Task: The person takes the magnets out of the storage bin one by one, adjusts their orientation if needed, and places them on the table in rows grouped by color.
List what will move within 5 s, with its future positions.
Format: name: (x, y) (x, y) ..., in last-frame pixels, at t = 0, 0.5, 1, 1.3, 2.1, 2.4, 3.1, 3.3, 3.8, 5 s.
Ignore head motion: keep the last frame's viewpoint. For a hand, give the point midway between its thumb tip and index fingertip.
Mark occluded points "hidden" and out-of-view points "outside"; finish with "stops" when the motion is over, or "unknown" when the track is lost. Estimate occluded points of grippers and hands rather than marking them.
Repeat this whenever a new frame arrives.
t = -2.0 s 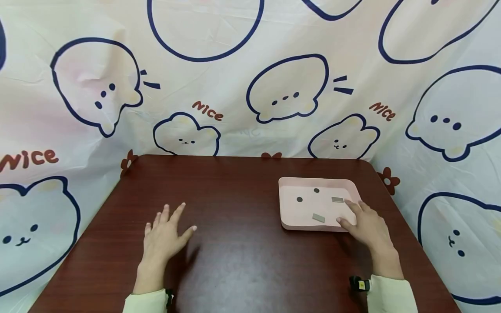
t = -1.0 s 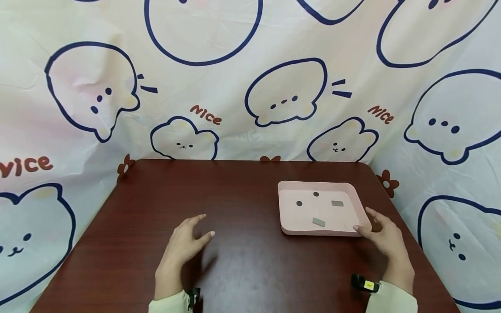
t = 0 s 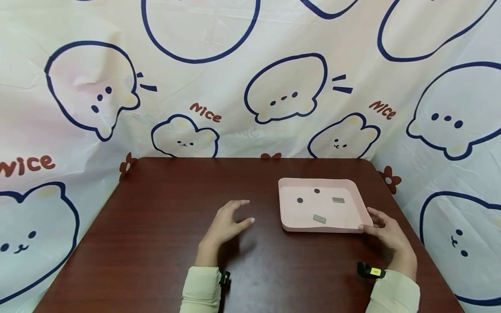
left hand: (246, 211) (259, 209) (273, 207) (280, 204) (302, 202) (309, 204) (317, 213) (318, 217) (315, 220) (313, 218)

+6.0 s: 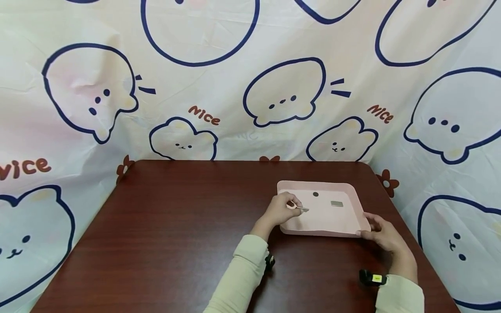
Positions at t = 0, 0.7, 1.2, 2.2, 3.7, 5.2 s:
silver rectangular magnet: (303, 210) (282, 201) (268, 196) (261, 196) stops
left hand: (297, 211) (275, 202) (262, 198) (255, 197) (259, 192) (314, 198)

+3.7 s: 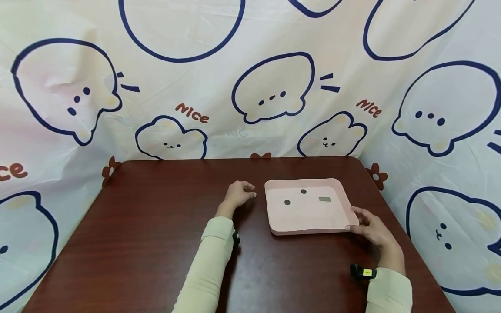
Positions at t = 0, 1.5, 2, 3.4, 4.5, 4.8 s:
left hand: (250, 191) (306, 194) (316, 199) (318, 205) stops

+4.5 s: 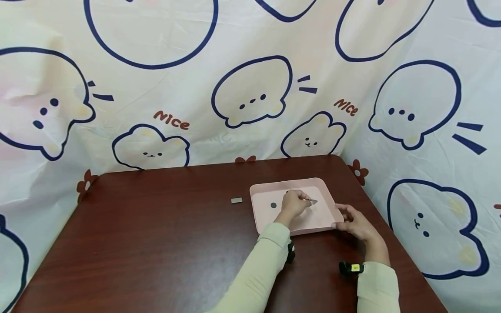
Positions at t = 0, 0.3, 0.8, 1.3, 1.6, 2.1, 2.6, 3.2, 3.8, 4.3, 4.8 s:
silver rectangular magnet: (312, 202) (309, 202) (298, 199) (284, 197) (273, 196) (249, 194) (233, 193) (214, 196) (199, 201) (199, 205) (196, 206)
left hand: (306, 202) (302, 203) (291, 200) (277, 200) (265, 198) (241, 195) (226, 196) (205, 199) (192, 203) (193, 206) (187, 209)

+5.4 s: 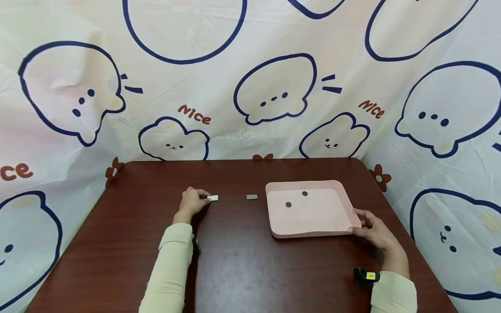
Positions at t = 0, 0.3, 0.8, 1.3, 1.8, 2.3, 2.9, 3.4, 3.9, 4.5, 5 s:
left hand: (205, 198) (205, 197) (213, 197) (231, 193) (253, 194) (272, 192) (289, 194) (298, 196) (300, 193) (303, 200) (303, 199)

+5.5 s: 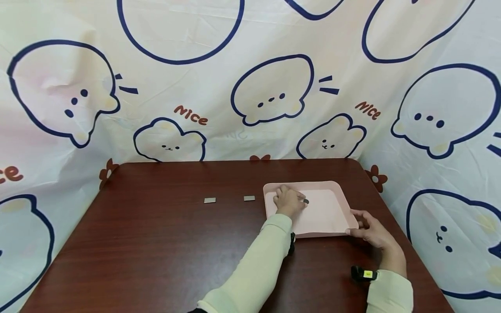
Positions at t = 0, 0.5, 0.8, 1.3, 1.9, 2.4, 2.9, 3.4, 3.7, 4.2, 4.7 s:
dark round magnet: (306, 201) (304, 200) (300, 198) (298, 198) (295, 201) (281, 209) (266, 215) (256, 219) (254, 222) stops
left hand: (301, 203) (299, 204) (296, 201) (293, 200) (292, 203) (276, 211) (260, 216) (252, 220) (251, 223) stops

